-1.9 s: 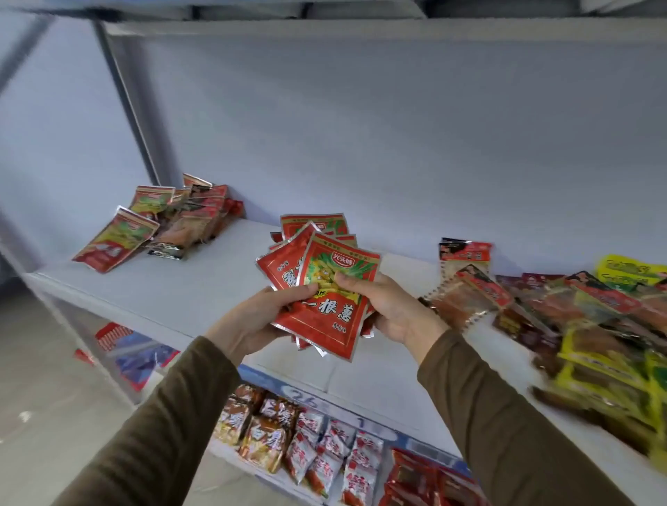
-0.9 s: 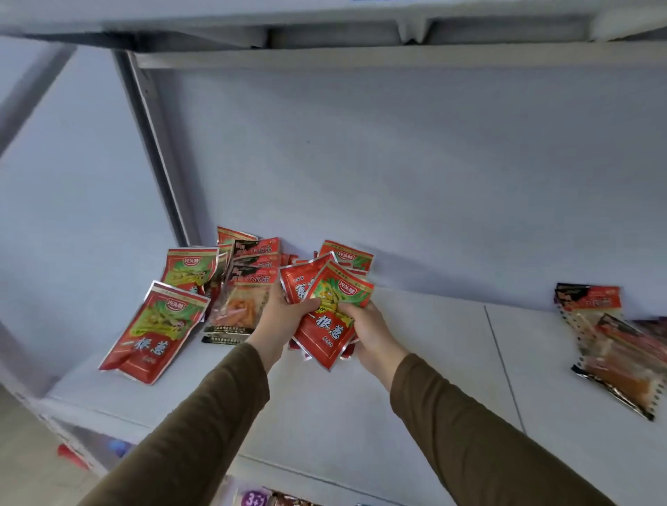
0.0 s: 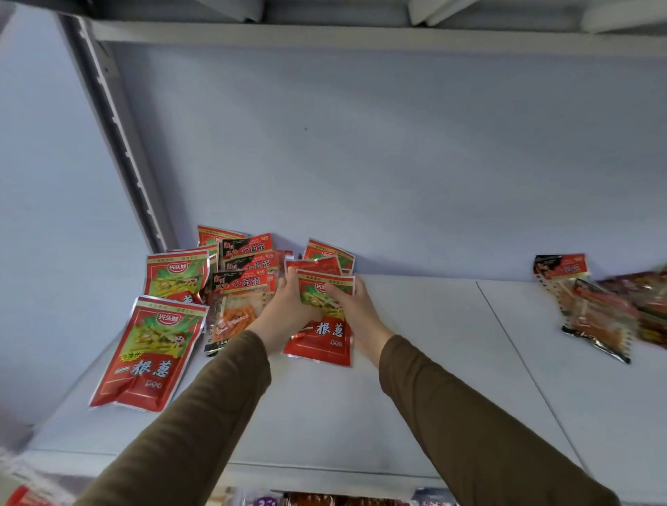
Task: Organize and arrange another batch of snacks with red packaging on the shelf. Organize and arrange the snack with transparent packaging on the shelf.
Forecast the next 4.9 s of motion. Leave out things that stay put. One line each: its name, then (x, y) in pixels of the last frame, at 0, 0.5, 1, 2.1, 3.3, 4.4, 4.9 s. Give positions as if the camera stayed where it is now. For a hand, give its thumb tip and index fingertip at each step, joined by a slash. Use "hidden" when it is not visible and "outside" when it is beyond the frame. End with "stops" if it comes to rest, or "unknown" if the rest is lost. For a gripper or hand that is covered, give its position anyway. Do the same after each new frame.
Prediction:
stack of red snack packets: (322, 309) (319, 319) outside stops
stack of clear snack packets with red-black tops: (589, 308) (589, 308) (589, 308) (589, 308) (568, 299) outside outside
left hand: (324, 311)/(302, 264) (321, 311)/(301, 277) (374, 306)/(361, 263) (612, 326)/(586, 293) (576, 289)/(531, 262) outside outside
right hand: (323, 283)/(333, 277) (331, 292)/(335, 283) (400, 311)/(403, 281) (651, 334)/(638, 305) (593, 296)/(586, 261) outside outside

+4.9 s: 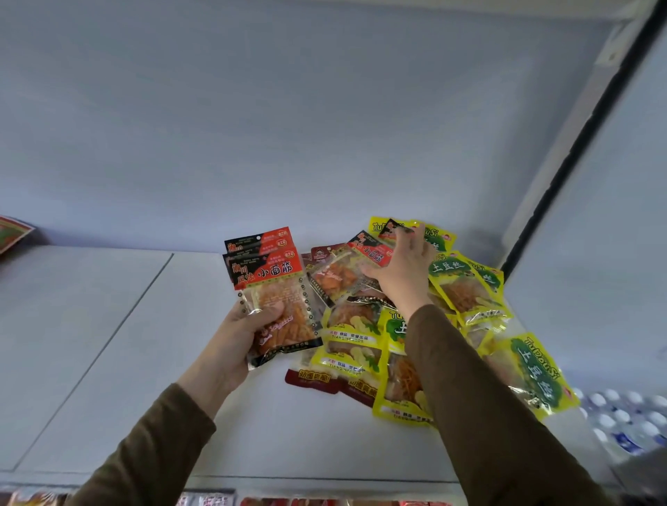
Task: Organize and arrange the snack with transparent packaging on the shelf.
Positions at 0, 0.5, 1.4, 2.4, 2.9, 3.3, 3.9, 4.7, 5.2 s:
stack of clear snack packets with red-black tops: (274, 297) (272, 297) (274, 294) (271, 277) (249, 273) (174, 282) (63, 283) (48, 268) (42, 272)
small bunch of clear snack packets with red-black tops: (360, 263) (356, 268) (346, 211) (270, 274) (252, 270) (154, 288) outside outside outside
left hand: (285, 305)/(281, 295) (284, 305)/(281, 294) (268, 290)/(279, 294) (281, 294)/(282, 280) (262, 287)/(254, 264) (139, 281)/(158, 283) (7, 290)/(7, 281) outside outside
right hand: (362, 263)/(401, 229) (361, 267)/(412, 215) (361, 217)/(357, 214) (294, 234)/(287, 232) (247, 263)/(275, 251) (160, 273)/(189, 261) (18, 278)/(62, 259) (1, 271)/(35, 245) outside/(12, 247)

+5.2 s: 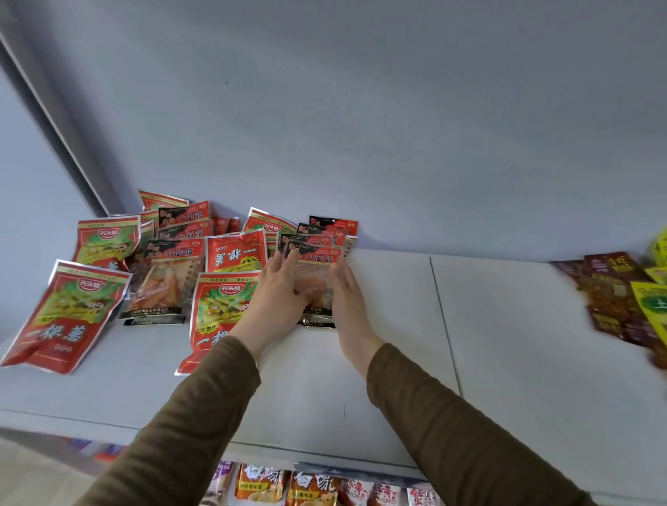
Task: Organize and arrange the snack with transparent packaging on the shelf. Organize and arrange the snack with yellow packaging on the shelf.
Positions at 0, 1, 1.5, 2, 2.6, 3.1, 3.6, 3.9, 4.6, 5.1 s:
stack of clear snack packets with red-black tops: (315, 271) (492, 260) stops
small bunch of clear snack packets with red-black tops: (315, 274) (372, 296) hidden hidden hidden hidden hidden hidden hidden hidden
first stack of yellow snack packets: (653, 308) (653, 308) (653, 308) (653, 308) (656, 332) (651, 310) (626, 302) (614, 305) (612, 295) (608, 246)
left hand: (313, 287)/(291, 246) (564, 329)/(546, 280) outside outside/(657, 297) outside outside/(666, 276) outside/(636, 272) (649, 292)/(638, 279) (647, 282)/(640, 275) outside
right hand: (330, 261)/(333, 249) (611, 339)/(606, 304) outside outside outside outside outside outside outside outside

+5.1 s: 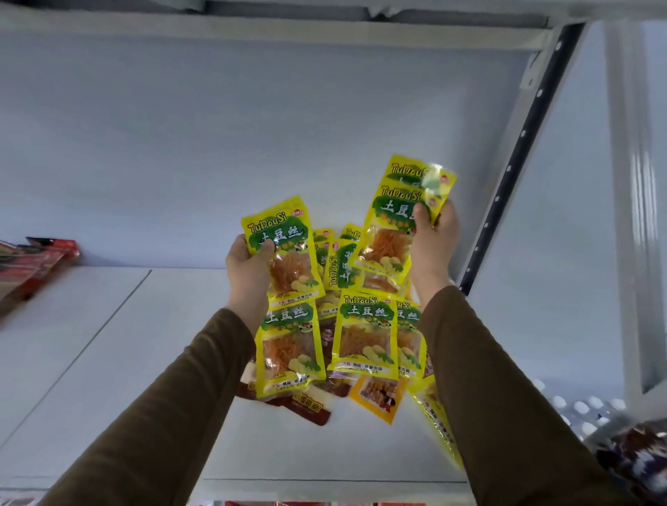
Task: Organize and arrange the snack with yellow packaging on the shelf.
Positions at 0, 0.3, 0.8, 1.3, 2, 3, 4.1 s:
first stack of yellow snack packets: (287, 250) (277, 230) (310, 265) (308, 279) (270, 296) (273, 305) (266, 280)
left hand: (270, 246)/(271, 239) (255, 224)/(255, 212) (286, 242)/(294, 234) (333, 293)/(311, 268) (288, 306)/(297, 296) (290, 311)/(298, 304) (243, 268)/(244, 272)
right hand: (420, 206)/(421, 203) (414, 175)/(413, 170) (328, 235)/(331, 243) (324, 253)/(335, 250) (361, 333)/(392, 265) (362, 287)/(394, 253) (294, 274)/(298, 271)

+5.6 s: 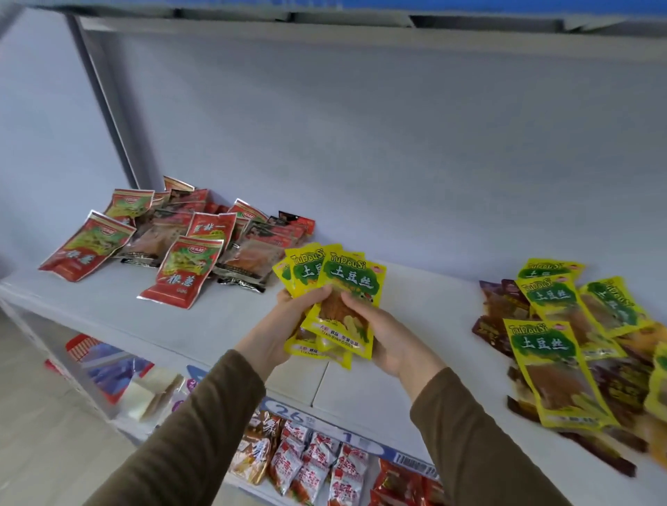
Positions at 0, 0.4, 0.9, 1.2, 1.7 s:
first stack of yellow snack packets: (333, 300) (336, 265) (311, 273) (302, 274) (293, 289)
left hand: (331, 292)/(318, 292) (333, 251)/(329, 258) (310, 271)/(282, 230) (302, 269)/(284, 231) (302, 268)/(283, 222)
right hand: (340, 295)/(327, 299) (338, 266)/(341, 258) (321, 250)/(335, 248) (321, 259)/(329, 249) (319, 267)/(340, 255)

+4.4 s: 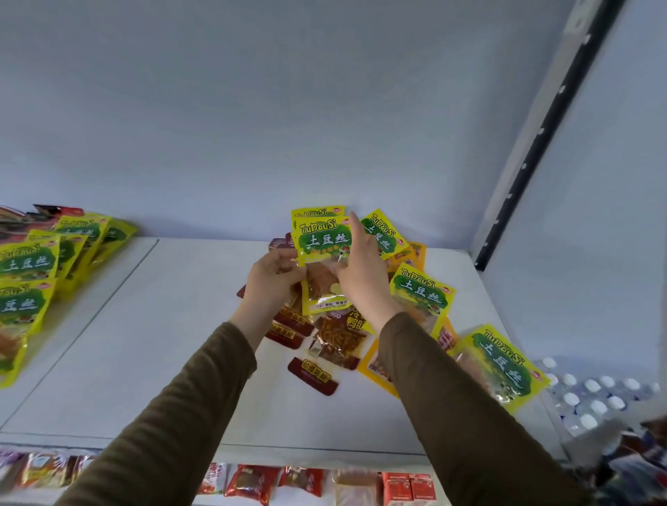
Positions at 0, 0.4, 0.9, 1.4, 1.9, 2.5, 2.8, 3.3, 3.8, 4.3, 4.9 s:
second stack of yellow snack packets: (323, 261) (324, 260) (323, 251) (308, 190) (303, 176) (237, 154) (297, 233) (301, 257) (312, 260) (326, 283) (367, 312)
single yellow snack packet: (382, 236) (382, 236) (382, 236) (382, 236) (382, 236) (361, 244) (367, 244) (379, 202) (323, 263) (325, 284) (368, 307)
left hand: (303, 271)/(300, 259) (317, 248)/(281, 228) (318, 247)/(312, 235) (297, 173)/(301, 173) (323, 194)/(327, 191) (262, 170)/(262, 167) (307, 240)/(312, 242) (308, 262)/(309, 260) (300, 236)/(330, 257) (333, 289)/(336, 279) (377, 321)/(375, 296)
right hand: (331, 262)/(353, 211) (328, 262)/(349, 231) (326, 255)/(353, 219) (315, 194)/(322, 185) (316, 184)/(319, 182) (384, 209)/(392, 203) (386, 247)/(406, 237) (423, 175)/(416, 177) (332, 208)/(326, 215) (378, 257)/(386, 247) (466, 347)/(504, 337)

